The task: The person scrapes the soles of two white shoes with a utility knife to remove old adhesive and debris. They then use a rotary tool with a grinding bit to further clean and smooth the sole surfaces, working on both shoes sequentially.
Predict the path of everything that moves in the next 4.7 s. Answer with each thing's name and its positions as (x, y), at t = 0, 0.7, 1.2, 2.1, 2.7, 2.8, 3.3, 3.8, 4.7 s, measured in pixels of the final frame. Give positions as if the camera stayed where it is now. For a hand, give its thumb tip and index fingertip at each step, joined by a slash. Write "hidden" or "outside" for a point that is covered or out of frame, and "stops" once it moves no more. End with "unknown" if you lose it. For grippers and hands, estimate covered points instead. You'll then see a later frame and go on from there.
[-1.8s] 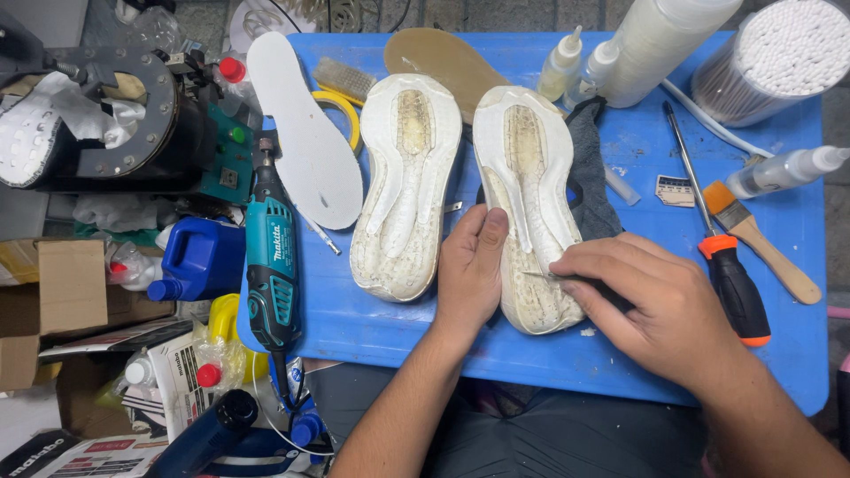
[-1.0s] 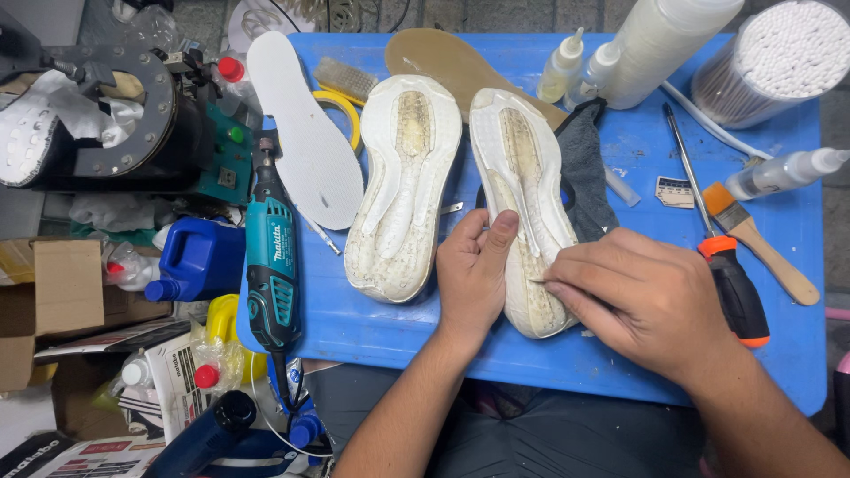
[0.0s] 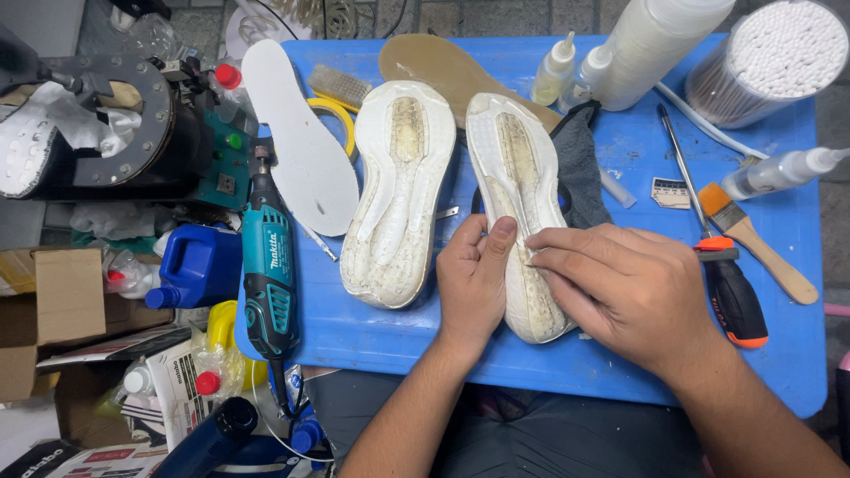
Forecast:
utility knife: (618, 255) (622, 251) (620, 255) (614, 261) (609, 274) (610, 288) (616, 290) (604, 295) (609, 296)
left hand: (507, 226)/(518, 226) (509, 230)/(520, 226) (515, 229)/(522, 233) (501, 225)/(519, 237) (495, 220)/(516, 236) (496, 218)/(515, 238) (497, 215)/(517, 235) (485, 213)/(513, 228) (494, 213)/(516, 230)
right hand: (544, 278)/(540, 259) (545, 255)/(543, 243) (547, 253)/(545, 240) (541, 257)/(537, 241) (551, 294)/(539, 268) (559, 315)/(542, 287) (560, 304)/(561, 289) (560, 301)/(553, 280) (566, 309)/(559, 294)

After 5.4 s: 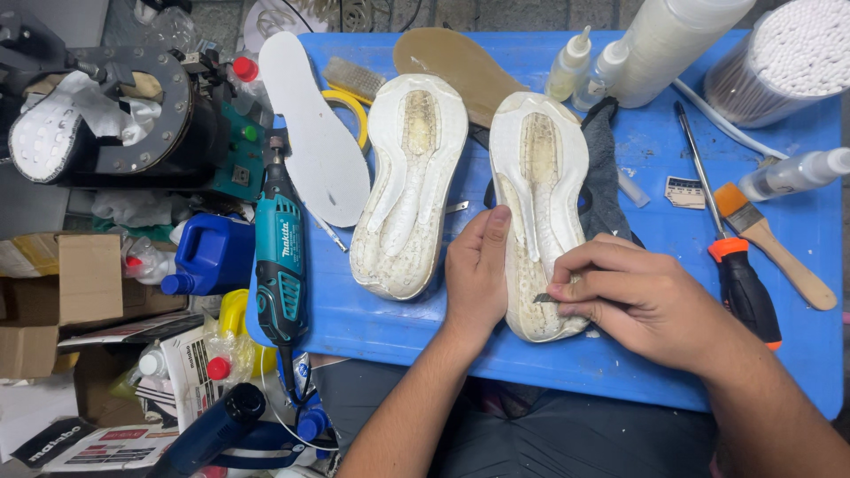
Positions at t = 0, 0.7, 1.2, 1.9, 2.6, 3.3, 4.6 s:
white shoe: (541, 214) (537, 213) (536, 213) (535, 214) (534, 214) (537, 227) (467, 221)
utility knife: (611, 303) (604, 296) (607, 295) (608, 295) (629, 291) (677, 263) (633, 241)
left hand: (501, 212)/(522, 235) (494, 210)/(519, 231) (493, 211)/(518, 233) (494, 210)/(517, 235) (492, 211)/(518, 230) (526, 276)/(473, 203) (463, 262)/(450, 234)
right hand: (567, 312)/(561, 299) (557, 314)/(547, 299) (559, 313)/(549, 299) (545, 314)/(551, 299) (581, 298)/(583, 275) (655, 252)/(676, 226) (623, 248)/(614, 220)

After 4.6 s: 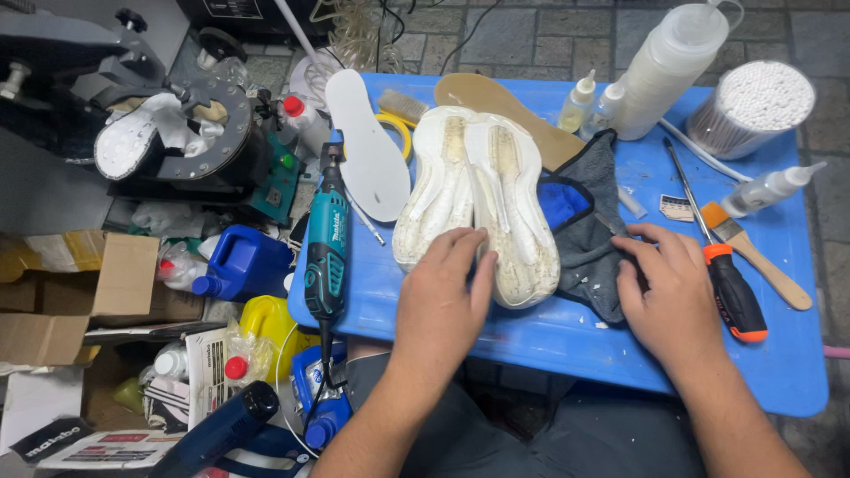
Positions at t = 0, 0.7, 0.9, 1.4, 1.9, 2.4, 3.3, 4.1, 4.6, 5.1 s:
white shoe: (513, 210) (530, 220) stops
utility knife: (635, 258) (621, 223) (621, 223) (621, 223) (621, 223) (621, 223) hidden hidden hidden hidden
teal Makita rotary tool: (327, 239) (442, 257) (583, 284) (645, 263) (636, 277) (653, 293) hidden (662, 221) (667, 241) (667, 241)
left hand: (492, 259)/(482, 235) (465, 301)/(405, 234) (601, 350)/(550, 268) (597, 337)/(610, 333) (607, 380)/(581, 315) (625, 409)/(601, 318) (452, 371)/(449, 360) (457, 394)/(447, 371) (531, 469)/(535, 456) (424, 323)/(424, 319)
right hand: (625, 266)/(618, 241) (582, 335)/(561, 263) (603, 310)/(562, 256) (715, 244)/(647, 206) (666, 252)/(636, 223) (693, 276)/(647, 234) (781, 301)/(734, 264) (630, 255)/(669, 211) (488, 428)/(473, 398) (501, 471)/(490, 461)

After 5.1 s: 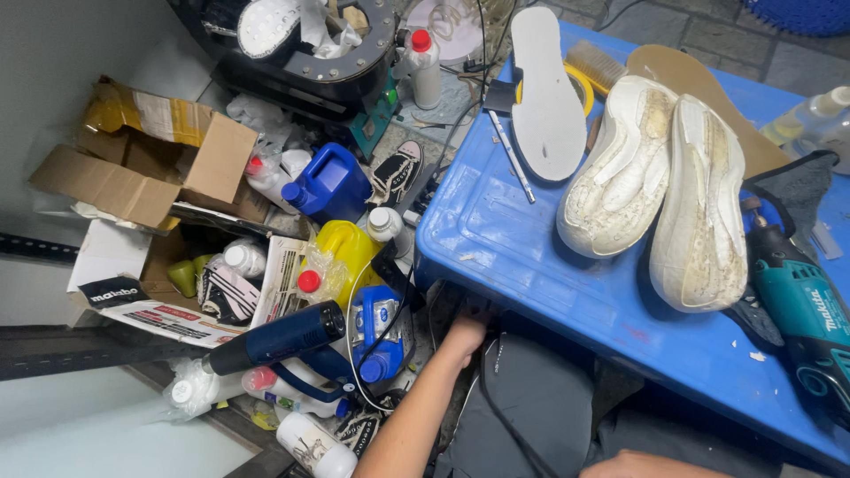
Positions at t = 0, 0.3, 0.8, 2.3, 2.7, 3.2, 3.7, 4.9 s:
gray power strip: hidden hidden (404, 179) (425, 203) (424, 195) (422, 193) (427, 198) (404, 169)
left hand: (490, 310)/(488, 305) (465, 319)/(474, 307) (407, 320)/(421, 315) (438, 208)/(424, 202) (426, 188)/(419, 192) (426, 180)/(416, 195) (433, 184)/(423, 193) (406, 153)/(401, 174)
right hand: (573, 477)/(556, 463) (511, 397)/(512, 381) (463, 253)/(464, 249) (429, 203)/(430, 199) (414, 205)/(431, 196) (412, 204)/(431, 199) (419, 212)/(436, 204) (422, 208)/(422, 192)

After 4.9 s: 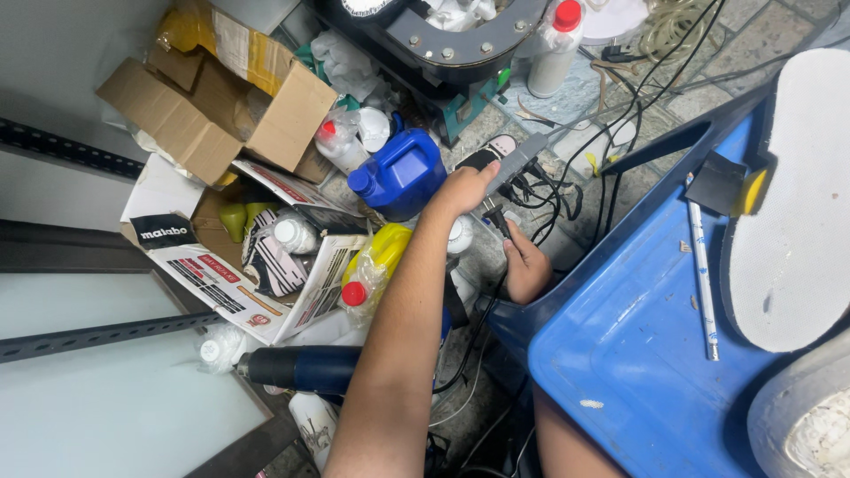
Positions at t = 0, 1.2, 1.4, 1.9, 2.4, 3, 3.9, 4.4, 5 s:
gray power strip: (497, 186) (514, 181) (510, 192) (517, 205) hidden hidden hidden hidden hidden
left hand: (500, 160)/(482, 181) (524, 177)/(495, 180) (514, 186)/(487, 195) (518, 202)/(503, 186) outside/(641, 469) outside/(680, 468) outside outside outside
right hand: (505, 239)/(508, 217) (507, 230)/(511, 213) (504, 238)/(516, 219) (536, 343)/(546, 325) outside outside outside unknown

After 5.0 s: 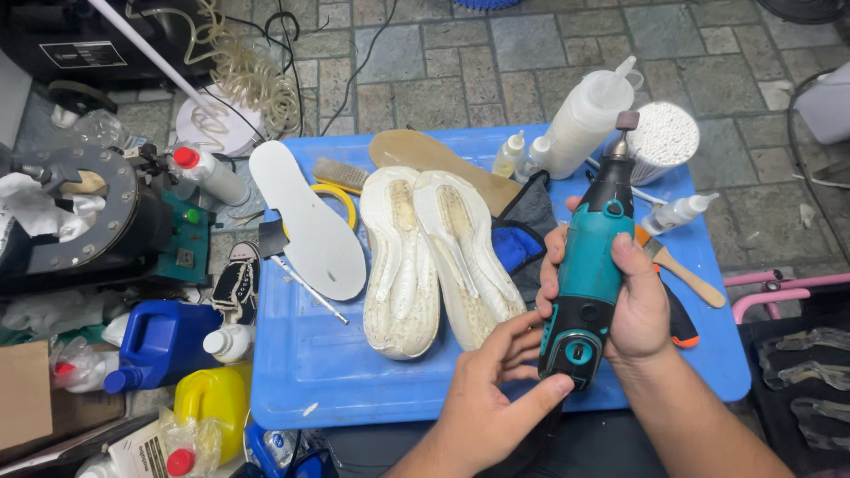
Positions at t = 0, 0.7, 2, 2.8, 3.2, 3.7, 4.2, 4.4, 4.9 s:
white shoe: (467, 259) (467, 259) (502, 310) (509, 304) stops
teal Makita rotary tool: (591, 266) (625, 271) (597, 357) (580, 371) (580, 358) (584, 367) (587, 360) (583, 371) (583, 373)
left hand: (564, 385)/(544, 314) (479, 347)/(443, 352) (459, 328)/(479, 320) stops
right hand: (625, 237)/(570, 203) (609, 282)/(585, 217) (591, 391)/(564, 317) (576, 402)/(544, 330) (574, 390)/(545, 319) (578, 396)/(546, 327) (579, 389)/(552, 323) (577, 401)/(545, 334) (576, 404)/(546, 336)

